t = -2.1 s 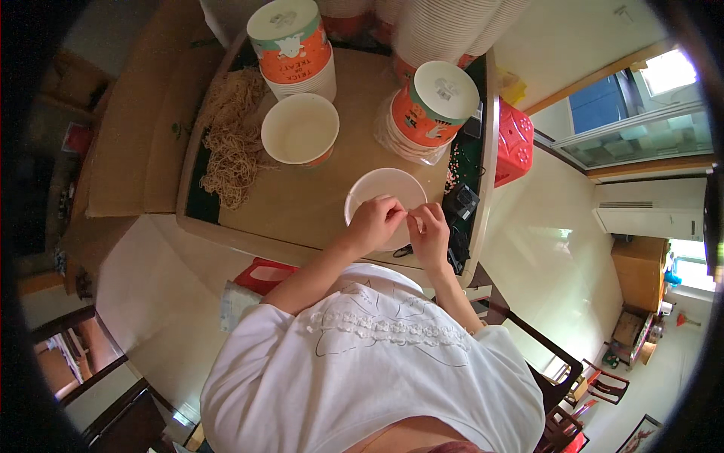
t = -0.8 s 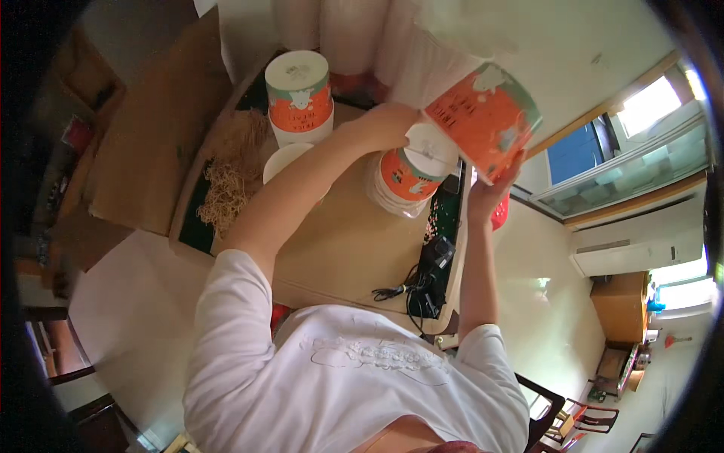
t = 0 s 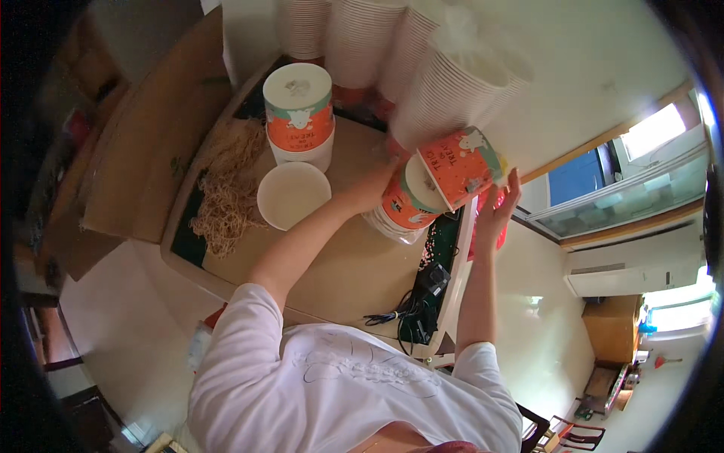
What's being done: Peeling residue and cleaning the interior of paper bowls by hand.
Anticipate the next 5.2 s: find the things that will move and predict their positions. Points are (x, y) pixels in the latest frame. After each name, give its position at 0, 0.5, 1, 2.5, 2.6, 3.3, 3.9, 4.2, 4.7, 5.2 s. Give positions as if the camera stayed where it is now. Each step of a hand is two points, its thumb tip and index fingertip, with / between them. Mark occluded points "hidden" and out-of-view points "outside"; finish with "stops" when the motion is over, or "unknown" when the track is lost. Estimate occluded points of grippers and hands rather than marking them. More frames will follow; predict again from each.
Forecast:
orange Halloween paper bucket: (460, 166) (433, 176) (422, 189) stops
orange Halloween paper bucket: (294, 196) (294, 196) (301, 229) (335, 255) (335, 255) (335, 255) (359, 273) (351, 306) stops
orange Halloween paper bucket: (299, 105) (299, 105) (299, 105) (315, 70) (315, 66) (325, 46) (288, 247) (305, 257) (260, 278) (260, 278)
stack of orange Halloween paper buckets: hidden hidden hidden (309, 112) (308, 108) (253, 104) (250, 228) (262, 235) (285, 174) (347, 131)
left hand: (393, 191)/(406, 163) (370, 218)/(375, 211) (324, 264)/(325, 261) (326, 157)/(303, 143) (322, 152)/(301, 138) (232, 87)/(245, 71) (278, 243)/(268, 238) (291, 264)/(283, 261) (306, 241)/(307, 234) (360, 201)/(353, 186)
right hand: (497, 184)/(515, 170) (455, 188)/(455, 174) (413, 223)/(410, 205) (322, 73)/(318, 67) (328, 64)/(326, 58) (398, 30)/(398, 23) (347, 242)/(343, 234) (361, 273)/(353, 268) (358, 173)/(352, 173) (406, 166)/(401, 173)

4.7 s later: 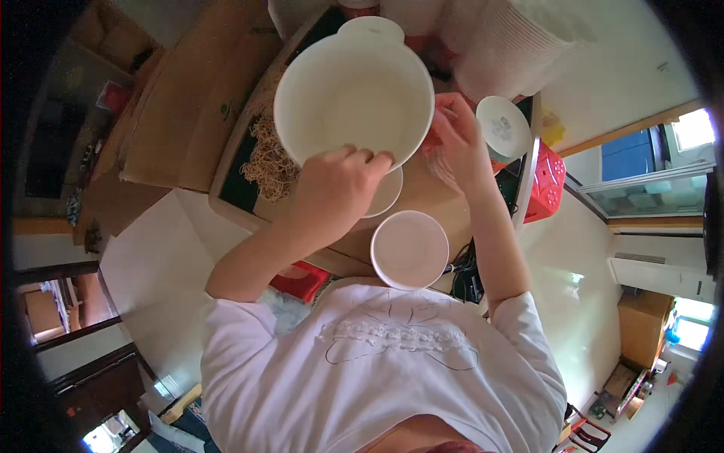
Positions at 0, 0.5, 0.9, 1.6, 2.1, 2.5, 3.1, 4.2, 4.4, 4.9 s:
orange Halloween paper bucket: hidden hidden (432, 164) (422, 176) stops
orange Halloween paper bucket: hidden hidden hidden hidden hidden (346, 157) (351, 138) stops
stack of orange Halloween paper buckets: (354, 104) (419, 64) (422, 95) (364, 106) (354, 127) (357, 124) (370, 66) outside (364, 34) (371, 52)
left hand: (376, 174)/(378, 167) (436, 133)/(428, 118) (423, 155)/(419, 142) (364, 159)/(365, 153) (339, 159)/(345, 147) (293, 186)/(289, 180) (302, 177)/(299, 170) outside/(330, 1) (325, 37)/(331, 43) (288, 160)/(290, 158)
right hand: (431, 107)/(424, 108) (478, 106)/(472, 113) (457, 150)/(456, 153) (461, 178)/(469, 173) (396, 112)/(401, 105) (398, 113)/(396, 102) (431, 46)/(427, 46) (414, 38)/(413, 27) (416, 62)/(414, 49) (428, 188)/(423, 181)

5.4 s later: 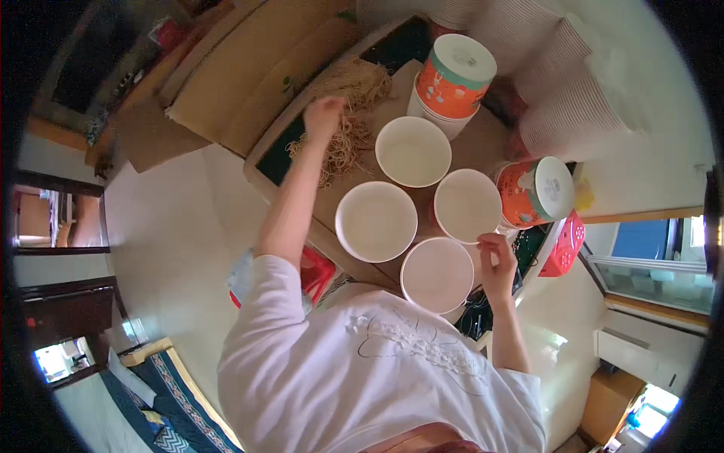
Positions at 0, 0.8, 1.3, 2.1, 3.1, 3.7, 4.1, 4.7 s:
orange Halloween paper bucket: (437, 275) (437, 275) (437, 275) (437, 275) (437, 275) (437, 275) (432, 271) (419, 261)
piece of jute twine: (343, 110) (437, 200) (508, 236) (475, 300) (517, 301) (544, 302) (515, 316) (453, 279)
left hand: (341, 101)/(341, 102) (435, 219)/(437, 212) (426, 274)/(446, 246) (469, 302)/(470, 298) (512, 298)/(509, 300) (540, 297)/(541, 291) (458, 302)/(461, 279) (428, 296)/(442, 274)
right hand: (484, 246)/(483, 239) (458, 193)/(442, 189) (521, 237)/(511, 233) (479, 306)/(479, 302) (521, 305)/(522, 302) (552, 303)/(556, 301) (523, 324)/(527, 321) (451, 283)/(454, 277)

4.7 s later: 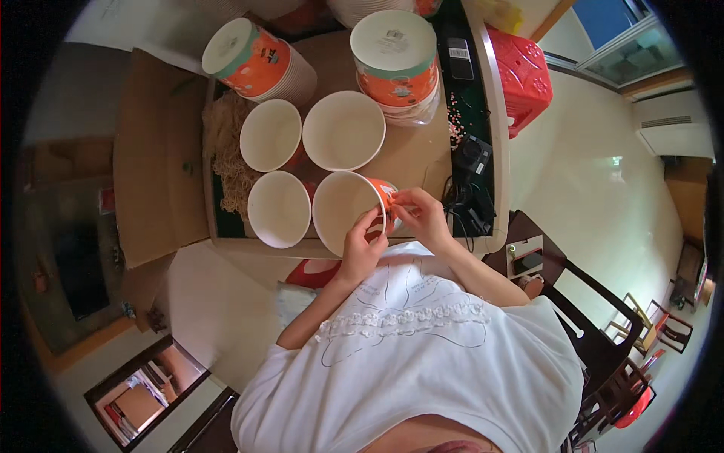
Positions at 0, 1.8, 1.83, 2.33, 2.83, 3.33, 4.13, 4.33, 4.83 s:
piece of jute twine: (395, 204) (392, 204) (392, 203) (394, 201) (393, 194) (392, 199) (388, 199) (385, 198) (380, 201)
left hand: (385, 235)/(384, 206) (397, 214)/(394, 210) (397, 213)/(394, 209) (398, 214)/(397, 206) (388, 197)/(393, 199) (385, 202)/(391, 201) (386, 202)/(391, 204) (383, 201)/(387, 203) (378, 204)/(380, 205)
right hand: (396, 208)/(396, 201) (394, 194)/(395, 189) (393, 193)/(394, 188) (399, 195)/(398, 193) (398, 197)/(396, 193) (399, 205)/(390, 198) (393, 202)/(391, 199) stops

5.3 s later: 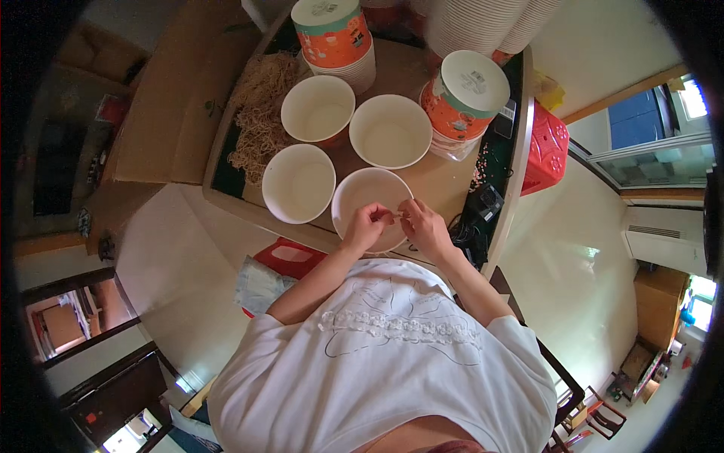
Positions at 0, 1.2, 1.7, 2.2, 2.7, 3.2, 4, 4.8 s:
orange Halloween paper bucket: (372, 210) (377, 211) (377, 206) (381, 207) (396, 207) (401, 202) (383, 218) (384, 213)
piece of jute twine: (397, 215) (394, 217) (399, 232) (399, 233) (387, 236) (389, 216) (435, 233) (429, 210)
left hand: (390, 214)/(390, 217) (389, 211)/(388, 214) (392, 231)/(390, 231) (387, 229)/(385, 228) (383, 222)/(384, 218) (403, 246)/(399, 240) (382, 264)/(384, 260) (422, 215)/(423, 208)
right hand: (403, 220)/(404, 212) (405, 222)/(405, 219) (410, 236)/(409, 229) (416, 244)/(413, 238) (395, 254)/(397, 250) (406, 218)/(395, 224) (479, 177)/(474, 179) (435, 213)/(431, 195)

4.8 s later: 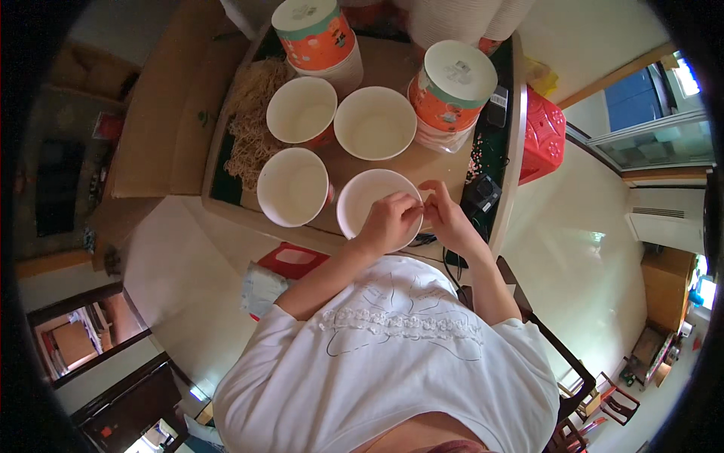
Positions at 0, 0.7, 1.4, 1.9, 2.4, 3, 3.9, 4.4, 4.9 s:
orange Halloween paper bucket: (379, 210) (380, 210) (378, 216) (390, 221) (385, 208) (391, 207) stops
piece of jute twine: (424, 204) (417, 200) (434, 229) (403, 225) (401, 223) (410, 215) (410, 221) (409, 224) (419, 221)
left hand: (417, 209)/(418, 202) (410, 207)/(415, 198) (418, 250)/(407, 212) (389, 240)/(393, 221) (397, 233)/(397, 208) (404, 232)/(407, 206) (410, 236)/(411, 209) (408, 232)/(411, 213) (413, 217)/(414, 214)
right hand: (431, 207)/(425, 189) (421, 204)/(414, 156) (450, 247)/(449, 248) (414, 237)/(416, 229) (413, 231)/(415, 224) (423, 213)/(426, 208) (421, 217)/(421, 213) (421, 219)/(423, 214) (426, 231)/(429, 226)

